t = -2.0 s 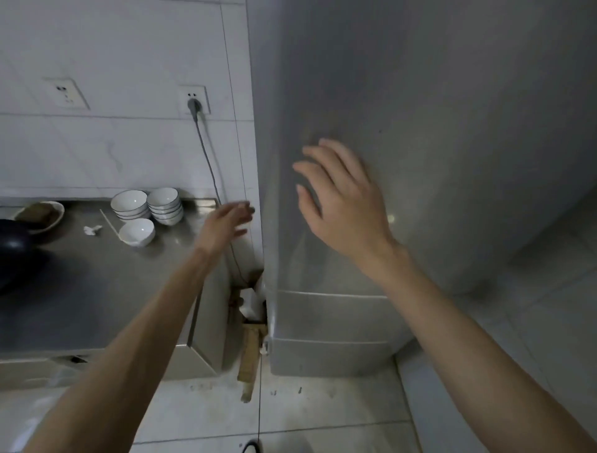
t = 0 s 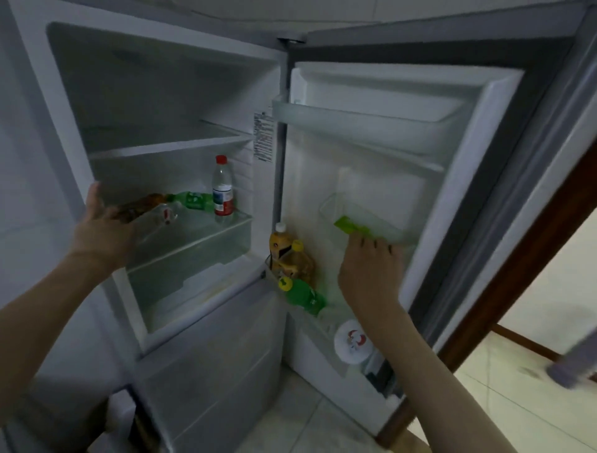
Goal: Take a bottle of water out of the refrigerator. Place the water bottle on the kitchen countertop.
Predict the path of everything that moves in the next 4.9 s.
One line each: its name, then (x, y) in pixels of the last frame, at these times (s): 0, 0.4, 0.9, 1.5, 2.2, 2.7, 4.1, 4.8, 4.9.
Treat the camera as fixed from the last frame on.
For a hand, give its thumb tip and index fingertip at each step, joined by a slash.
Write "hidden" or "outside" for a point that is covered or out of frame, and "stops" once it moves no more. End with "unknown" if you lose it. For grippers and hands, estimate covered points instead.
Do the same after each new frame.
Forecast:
gray upper refrigerator door: (392, 210) (408, 191) (385, 182) (385, 182) (385, 182) hidden hidden hidden hidden
clear water bottle with red cap: (223, 190) (223, 190) (223, 190) (226, 182) (198, 213) outside hidden hidden hidden
right hand: (358, 259)/(360, 255) (390, 226)/(404, 223) (323, 286)/(325, 276) (294, 267)/(294, 264) (283, 302)/(282, 300) outside unknown

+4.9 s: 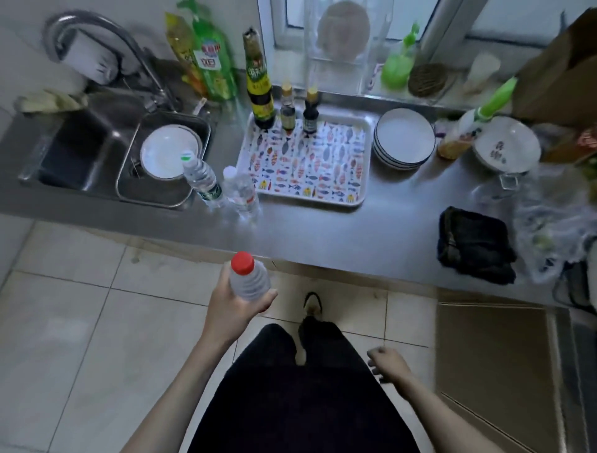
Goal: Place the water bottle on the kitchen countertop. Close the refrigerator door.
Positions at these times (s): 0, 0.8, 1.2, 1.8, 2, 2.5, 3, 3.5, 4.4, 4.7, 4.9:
clear water bottle with red cap: (249, 282) (279, 187) (285, 194) (299, 217) hidden hidden hidden hidden hidden hidden hidden
left hand: (274, 294)/(254, 271) (295, 217)/(286, 191) (293, 223)/(282, 206) (342, 326)/(333, 319) (396, 400)/(384, 397) outside outside outside unknown
right hand: (373, 361)/(373, 363) (336, 298)/(338, 300) (333, 315)/(328, 324) outside/(304, 451) outside outside outside outside unknown

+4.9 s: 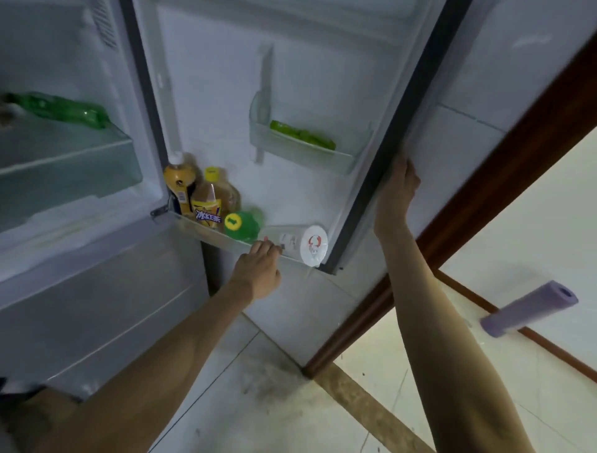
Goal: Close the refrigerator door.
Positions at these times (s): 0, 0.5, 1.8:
gray upper refrigerator door: (285, 121) (277, 167) outside
left hand: (277, 269)/(278, 248) (201, 337)/(179, 298) outside
right hand: (399, 154)/(386, 166) (301, 251)/(319, 225) outside

